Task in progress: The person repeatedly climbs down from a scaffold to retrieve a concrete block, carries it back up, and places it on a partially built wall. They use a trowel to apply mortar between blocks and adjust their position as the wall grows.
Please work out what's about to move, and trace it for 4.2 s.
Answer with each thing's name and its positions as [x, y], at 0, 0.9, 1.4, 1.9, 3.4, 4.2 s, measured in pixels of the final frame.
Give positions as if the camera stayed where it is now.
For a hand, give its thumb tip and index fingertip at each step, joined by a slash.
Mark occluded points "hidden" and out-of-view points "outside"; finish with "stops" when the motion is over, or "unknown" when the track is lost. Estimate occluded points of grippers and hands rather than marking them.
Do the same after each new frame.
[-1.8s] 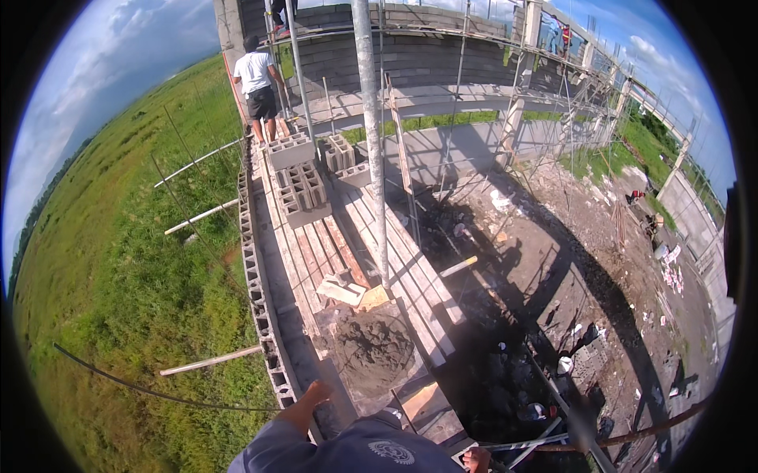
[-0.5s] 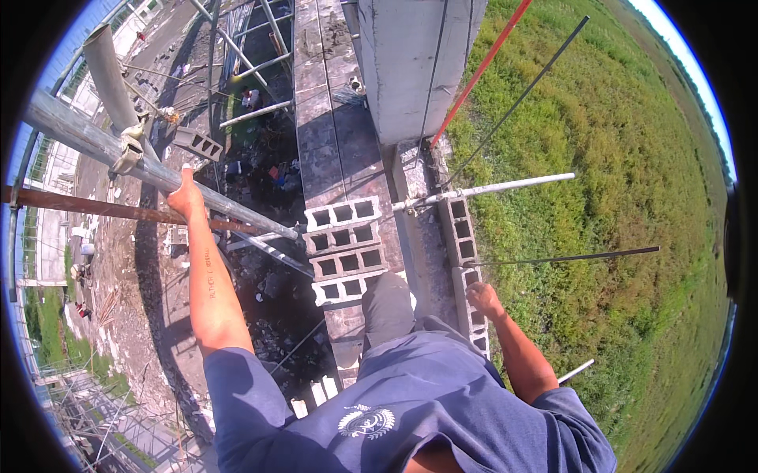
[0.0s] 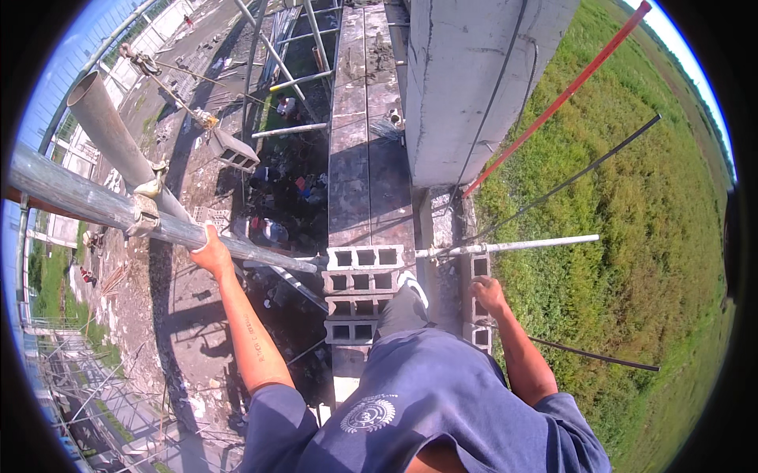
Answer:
gray hollow concrete block: [233, 150] [233, 150] [233, 150] [233, 150] [253, 115] [251, 84]
left hand: [209, 225]/[199, 227] [217, 289]/[213, 293] [227, 305]/[235, 307] [244, 324]/[250, 324] [223, 113]/[217, 138] [265, 132]/[266, 149]
right hand: [475, 286]/[470, 285] [365, 143]/[366, 149] [323, 90]/[323, 94] [283, 70]/[286, 73] [254, 111]/[254, 115] [247, 71]/[249, 79]

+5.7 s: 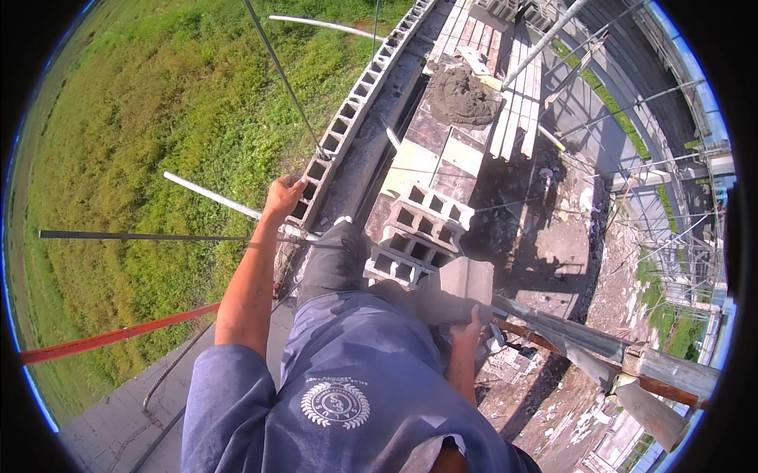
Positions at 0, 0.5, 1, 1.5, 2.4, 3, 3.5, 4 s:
gray hollow concrete block: [456, 292] [449, 222] [465, 170] [488, 113] [494, 35] outside outside outside
left hand: [305, 181]/[302, 185] [328, 138]/[323, 143] [369, 64]/[365, 72] [397, 35]/[390, 41] outside outside outside outside
right hand: [477, 306]/[470, 300] [470, 240]/[467, 240] [479, 185]/[471, 190] [502, 128]/[497, 135] [504, 43]/[501, 49] [494, 7]/[493, 11] outside outside

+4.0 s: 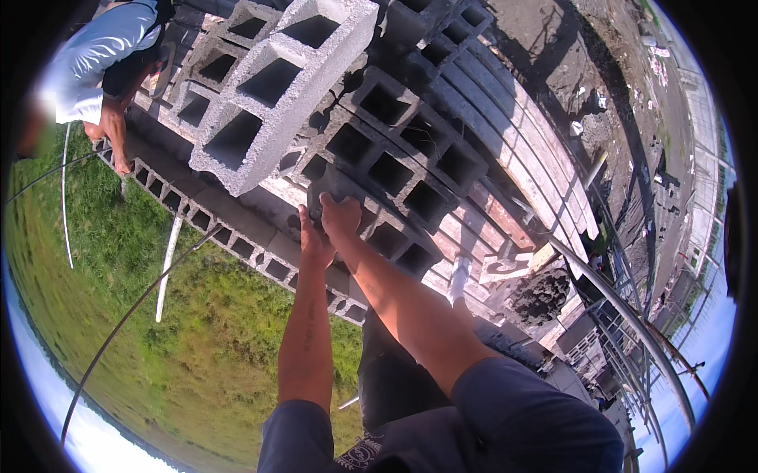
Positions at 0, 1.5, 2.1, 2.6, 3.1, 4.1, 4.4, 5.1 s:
gray hollow concrete block: [373, 225] [355, 210] [355, 210] hidden hidden hidden hidden hidden
left hand: [302, 210]/[329, 210] [309, 236]/[302, 237] [450, 264]/[439, 253] [645, 292]/[652, 270] [659, 294]/[660, 278] [661, 265]/[662, 252] [612, 281]/[609, 271] [603, 343]/[604, 335]
right hand: [324, 195]/[336, 208] [424, 277]/[428, 274] [497, 347]/[493, 346] [444, 359]/[437, 356] [477, 398]/[470, 393] [507, 397]/[502, 393] [527, 391]/[522, 388] [543, 395]/[540, 393]

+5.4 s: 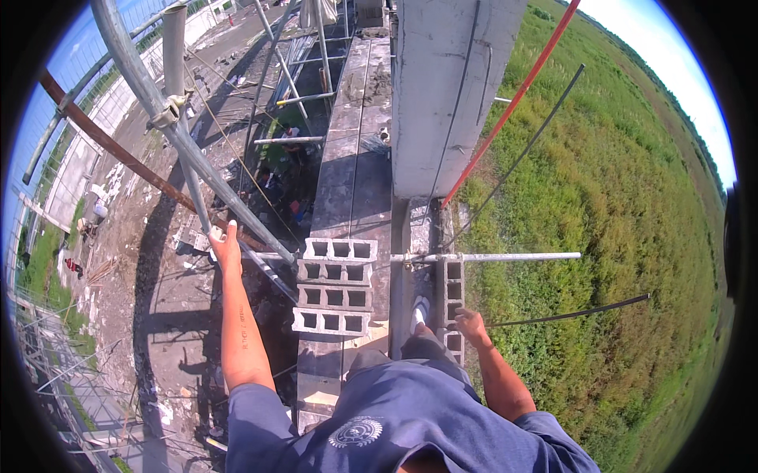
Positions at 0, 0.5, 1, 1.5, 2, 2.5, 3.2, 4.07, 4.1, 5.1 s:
gray hollow concrete block: hidden hidden hidden hidden hidden [262, 173] [262, 173] [253, 160] [253, 160] [258, 103]
hoist rope with wrapped hook: hidden hidden hidden hidden hidden [252, 151] [252, 151] [252, 151] [252, 151] [222, 101]
left hand: [233, 224]/[216, 228] [199, 188]/[189, 205] [198, 231]/[200, 240] [212, 256]/[213, 267] [295, 214]/[296, 232] [335, 175]/[336, 183] [378, 129]/[383, 136] [388, 136]/[393, 143] [388, 136]/[393, 144] [229, 88]/[216, 105]
right hand: [460, 316]/[455, 314] [439, 234]/[439, 239] [365, 173]/[367, 178] [362, 116]/[365, 120] [340, 80]/[341, 84] [323, 84]/[326, 87] [275, 138]/[281, 140] [254, 149]/[260, 163] [254, 150]/[260, 163] [249, 95]/[248, 100]

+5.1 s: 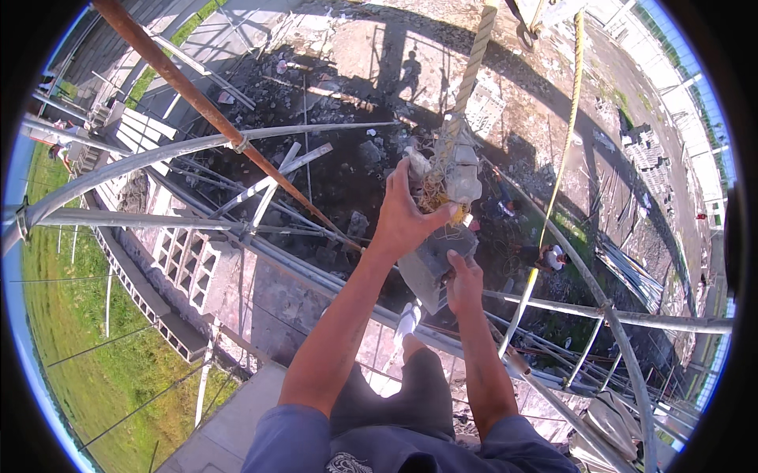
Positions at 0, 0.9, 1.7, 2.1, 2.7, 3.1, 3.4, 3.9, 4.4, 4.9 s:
gray hollow concrete block: [436, 264] [391, 309] [175, 279] [156, 263] [135, 244] [135, 217] [132, 201] [115, 186] [109, 173] [90, 141]
hoist rope with wrapped hook: [447, 181] [351, 119] [351, 119] hidden hidden hidden hidden hidden hidden hidden
left hand: [450, 212]/[407, 164] [348, 306]/[353, 297] [135, 284]/[147, 279] [140, 351]/[147, 353] [110, 304]/[117, 305] [84, 287]/[89, 288] [85, 272]/[89, 273] [66, 228]/[70, 229] [58, 208]/[62, 209] [60, 190]/[64, 192]
right hand: [453, 254]/[452, 244] [416, 325]/[416, 303] [167, 268]/[176, 263] [139, 257]/[149, 253] [119, 234]/[129, 230] [123, 211]/[132, 211] [121, 194]/[130, 194] [106, 179]/[112, 179] [102, 166]/[107, 166] [85, 141]/[88, 137]

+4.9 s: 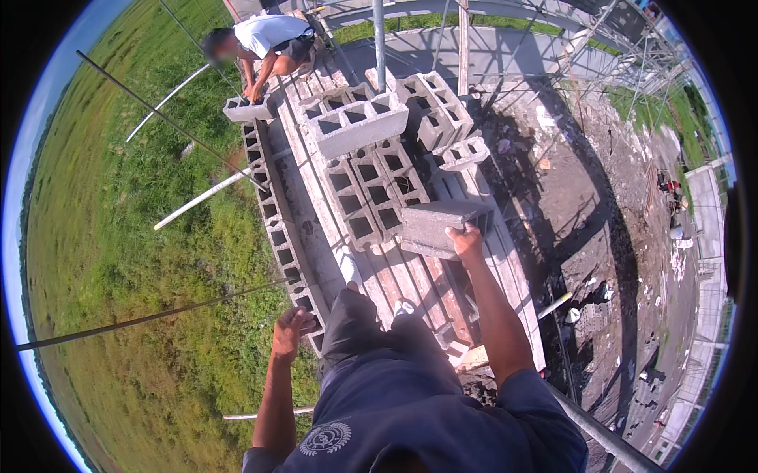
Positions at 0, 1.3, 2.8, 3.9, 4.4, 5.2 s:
gray hollow concrete block: [444, 228] [381, 183] [384, 187] [346, 117] [340, 115] hidden
light gray hollow concrete block: [359, 124] [360, 135] [331, 85] [331, 85] [331, 85] hidden
left hand: [301, 312]/[306, 310] [330, 159]/[322, 168] [353, 224]/[346, 229] [311, 135]/[304, 146] [288, 212]/[282, 223] [532, 314]/[533, 307]
right hand: [448, 230]/[456, 225] [407, 128]/[419, 124] [426, 165]/[437, 161] [383, 103]/[394, 96] [403, 286]/[410, 290] [321, 354]/[322, 352]

